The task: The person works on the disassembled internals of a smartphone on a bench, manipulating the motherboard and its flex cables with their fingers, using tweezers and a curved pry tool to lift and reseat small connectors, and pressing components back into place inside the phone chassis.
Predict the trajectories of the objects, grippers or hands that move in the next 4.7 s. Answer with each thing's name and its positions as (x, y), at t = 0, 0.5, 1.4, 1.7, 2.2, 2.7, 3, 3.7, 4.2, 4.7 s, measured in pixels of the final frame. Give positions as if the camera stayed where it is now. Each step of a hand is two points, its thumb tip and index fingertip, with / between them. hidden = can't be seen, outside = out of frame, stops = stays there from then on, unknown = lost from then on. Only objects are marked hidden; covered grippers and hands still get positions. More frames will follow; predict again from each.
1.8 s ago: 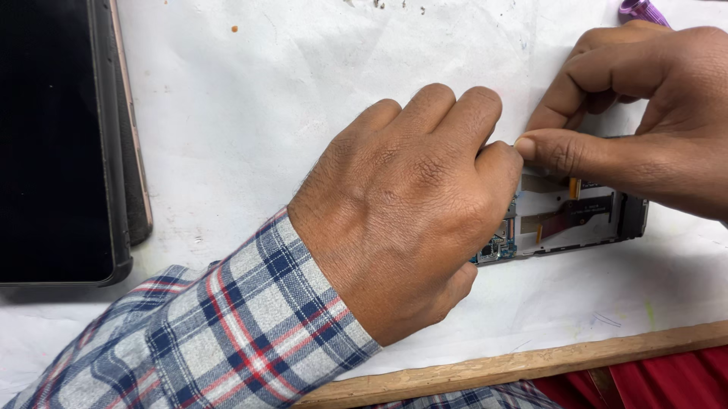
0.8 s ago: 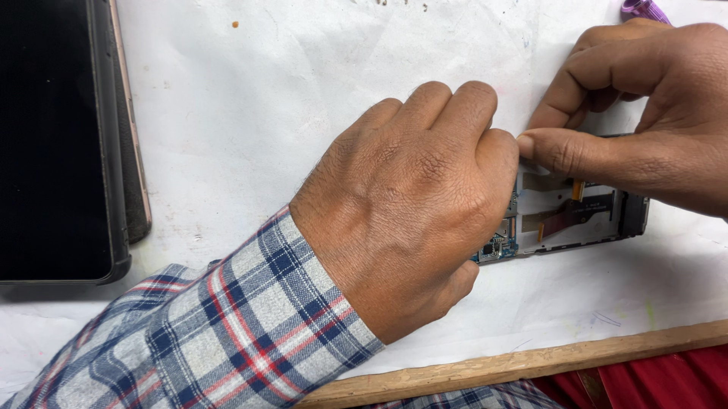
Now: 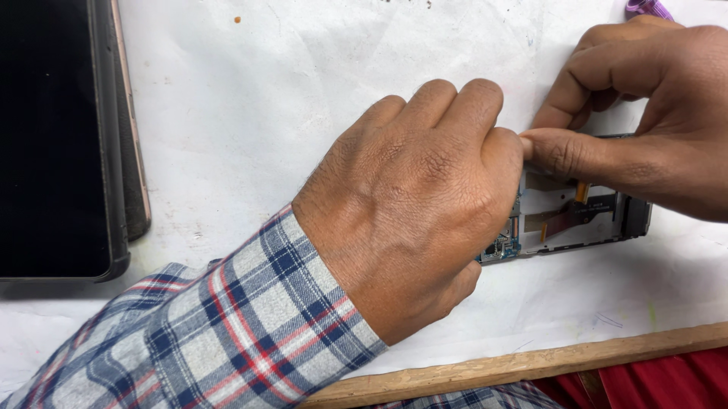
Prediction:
opened smartphone chassis with blue motherboard: (546, 200) (547, 194) (547, 196) (548, 198) (545, 192) (540, 195) (533, 197) (534, 195) stops
left hand: (447, 214)/(461, 170) (444, 221)/(461, 155) (446, 222)/(463, 159) (444, 216)/(462, 162) (447, 223)/(466, 154) (458, 261)/(468, 147) (452, 228)/(462, 142) (447, 222)/(465, 141) (440, 224)/(464, 146) (425, 235)/(465, 132)
right hand: (529, 158)/(548, 139) (535, 141)/(548, 127) (537, 146)/(553, 131) (539, 145)/(556, 133) (539, 135)/(551, 128) (564, 111)/(546, 114) (551, 116)/(540, 126) (541, 120)/(535, 124) (533, 122)/(531, 123) (585, 257)/(542, 114)

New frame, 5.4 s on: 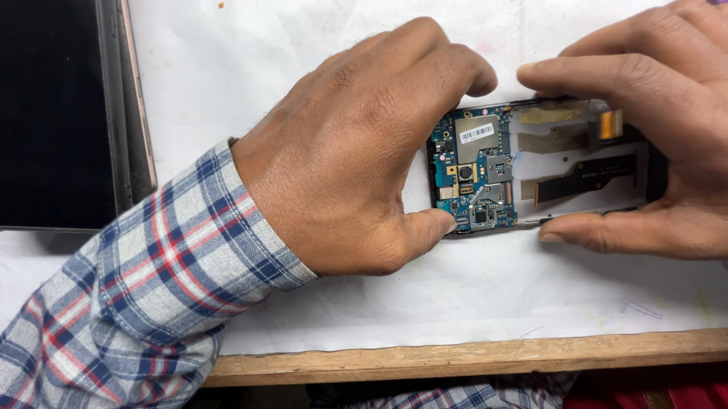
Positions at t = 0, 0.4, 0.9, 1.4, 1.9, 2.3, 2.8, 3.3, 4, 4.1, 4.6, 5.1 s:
opened smartphone chassis with blue motherboard: (546, 165) (550, 168) (552, 170) (552, 170) (553, 169) (550, 167) (549, 170) (547, 171) (546, 168) (546, 168) (554, 162) (576, 124)
left hand: (444, 206)/(482, 85) (455, 220)/(483, 95) (457, 227)/(489, 99) (455, 223)/(493, 98) (442, 166)/(471, 77) (461, 178)/(474, 82) (454, 193)/(472, 86) (452, 198)/(471, 98) (454, 194)/(474, 95) (456, 194)/(471, 100) (420, 107)/(432, 57) (465, 121)/(493, 99)
right hand: (553, 227)/(537, 73) (508, 230)/(522, 88) (500, 219)/(527, 89) (494, 224)/(523, 88) (531, 248)/(531, 85) (538, 241)/(529, 89) (543, 247)/(523, 92) (539, 242)/(519, 92) (538, 241)/(518, 97) (537, 239)/(517, 96) (538, 230)/(541, 69) (551, 199)/(597, 26)

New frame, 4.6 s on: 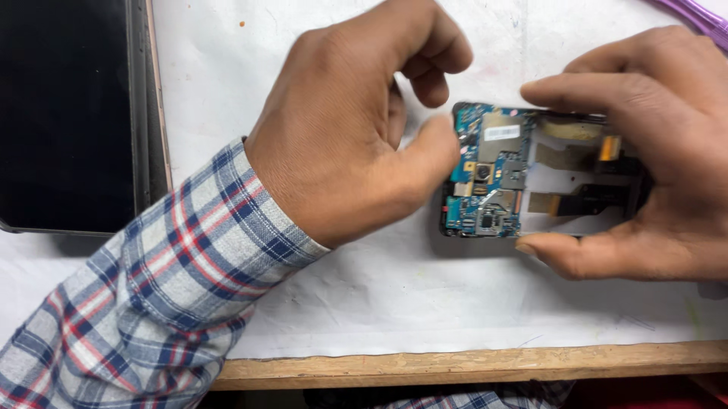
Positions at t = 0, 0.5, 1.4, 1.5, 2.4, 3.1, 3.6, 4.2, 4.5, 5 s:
opened smartphone chassis with blue motherboard: (552, 176) (573, 140) (590, 109) (586, 101) (547, 158) (535, 162) (543, 156) stops
left hand: (425, 121)/(438, 73) (468, 135)/(495, 114) (476, 96)/(461, 49) (462, 92)/(454, 40) (454, 108)/(472, 73) (460, 98)/(457, 76) (465, 75)/(457, 35) (463, 91)/(480, 79) stops
right hand: (536, 242)/(540, 87) (548, 211)/(593, 49) (583, 184)/(655, 28) (648, 104)/(640, 32) (579, 147)/(577, 129) (562, 150)/(565, 135) (578, 150)/(581, 128) (582, 152)/(589, 125) (580, 156)/(583, 129) (577, 150)/(577, 127)

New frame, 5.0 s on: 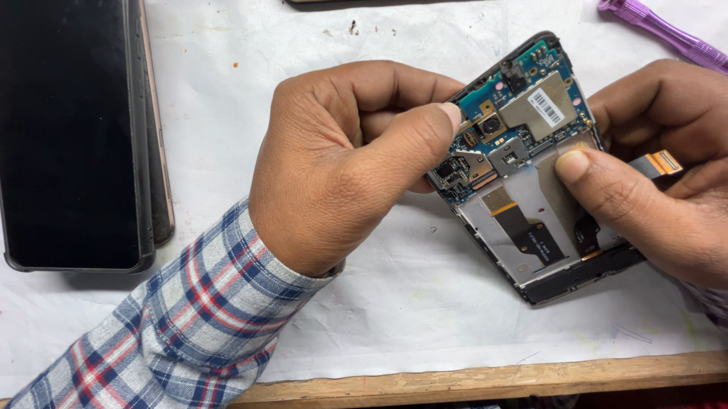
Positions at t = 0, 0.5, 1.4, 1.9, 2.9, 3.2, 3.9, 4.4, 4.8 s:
opened smartphone chassis with blue motherboard: (538, 170) (537, 175) (529, 178) (520, 156) (542, 185) (548, 187) (555, 191) stops
left hand: (447, 116)/(465, 101) (446, 117)/(461, 104) (457, 110)/(464, 99) (431, 92)/(446, 86) (458, 146)/(498, 78) (470, 156)/(502, 45) (484, 170)/(520, 53) (480, 170)/(516, 52) (472, 171)/(516, 61)
right hand: (571, 161)/(571, 137) (572, 163)/(574, 142) (603, 168)/(548, 123) (577, 118)/(529, 104) (562, 164)/(547, 131) (562, 164)/(550, 144) (570, 167)/(554, 153) (568, 168)/(549, 154) (560, 171)/(547, 158)

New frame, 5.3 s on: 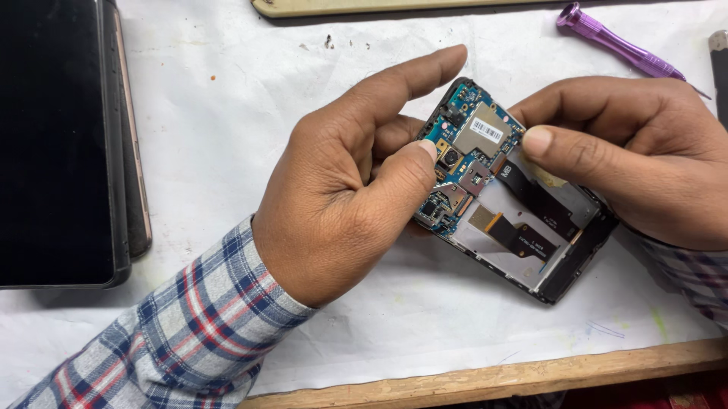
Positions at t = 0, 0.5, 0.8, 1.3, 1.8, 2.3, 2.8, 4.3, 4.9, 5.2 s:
opened smartphone chassis with blue motherboard: (508, 191) (495, 190) (477, 191) (478, 203) (469, 208) (479, 219) (493, 224) stops
left hand: (420, 156)/(452, 50) (402, 161)/(443, 56) (425, 160)/(438, 66) (419, 177)/(435, 88) (412, 185)/(425, 103) (423, 185)/(427, 117) (443, 190)/(452, 124) (445, 205)/(452, 129) stops
right hand: (536, 142)/(496, 142) (504, 180)/(479, 145) (487, 182)/(460, 137) (507, 195)/(468, 148) (500, 212)/(466, 163) (495, 178)/(470, 172) (513, 186)/(495, 185) (536, 196)/(538, 183) (537, 214)/(535, 199) (543, 209)/(540, 199)

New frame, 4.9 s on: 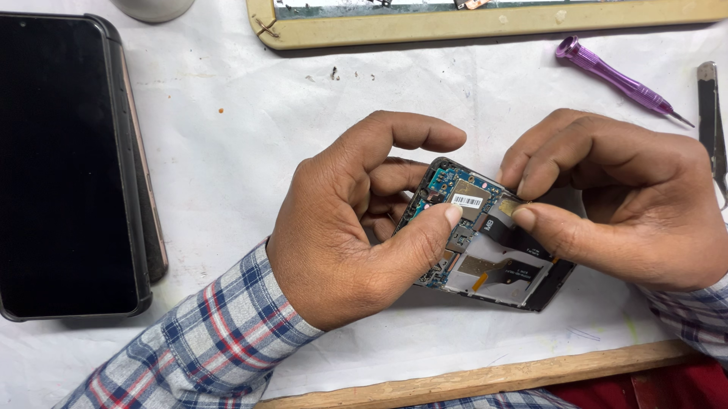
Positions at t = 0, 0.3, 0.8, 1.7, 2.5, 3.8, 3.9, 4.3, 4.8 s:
opened smartphone chassis with blue motherboard: (487, 235) (487, 235) (489, 236) (487, 240) (486, 240) (484, 239) (483, 239) (481, 236) (457, 240)
left hand: (442, 221)/(450, 140) (443, 220)/(451, 139) (443, 220)/(451, 142) (442, 225)/(449, 148) (441, 226)/(448, 146) (437, 220)/(443, 146) (438, 219)/(444, 145) (443, 216)/(448, 138) (402, 226)/(434, 162)
right hand: (528, 217)/(527, 202) (534, 213)/(532, 204) (533, 209)/(530, 203) (533, 223)/(529, 213) (533, 223)/(533, 211) (539, 208)/(522, 192) (533, 202)/(518, 187) (521, 212)/(510, 185) (533, 189)/(529, 175)

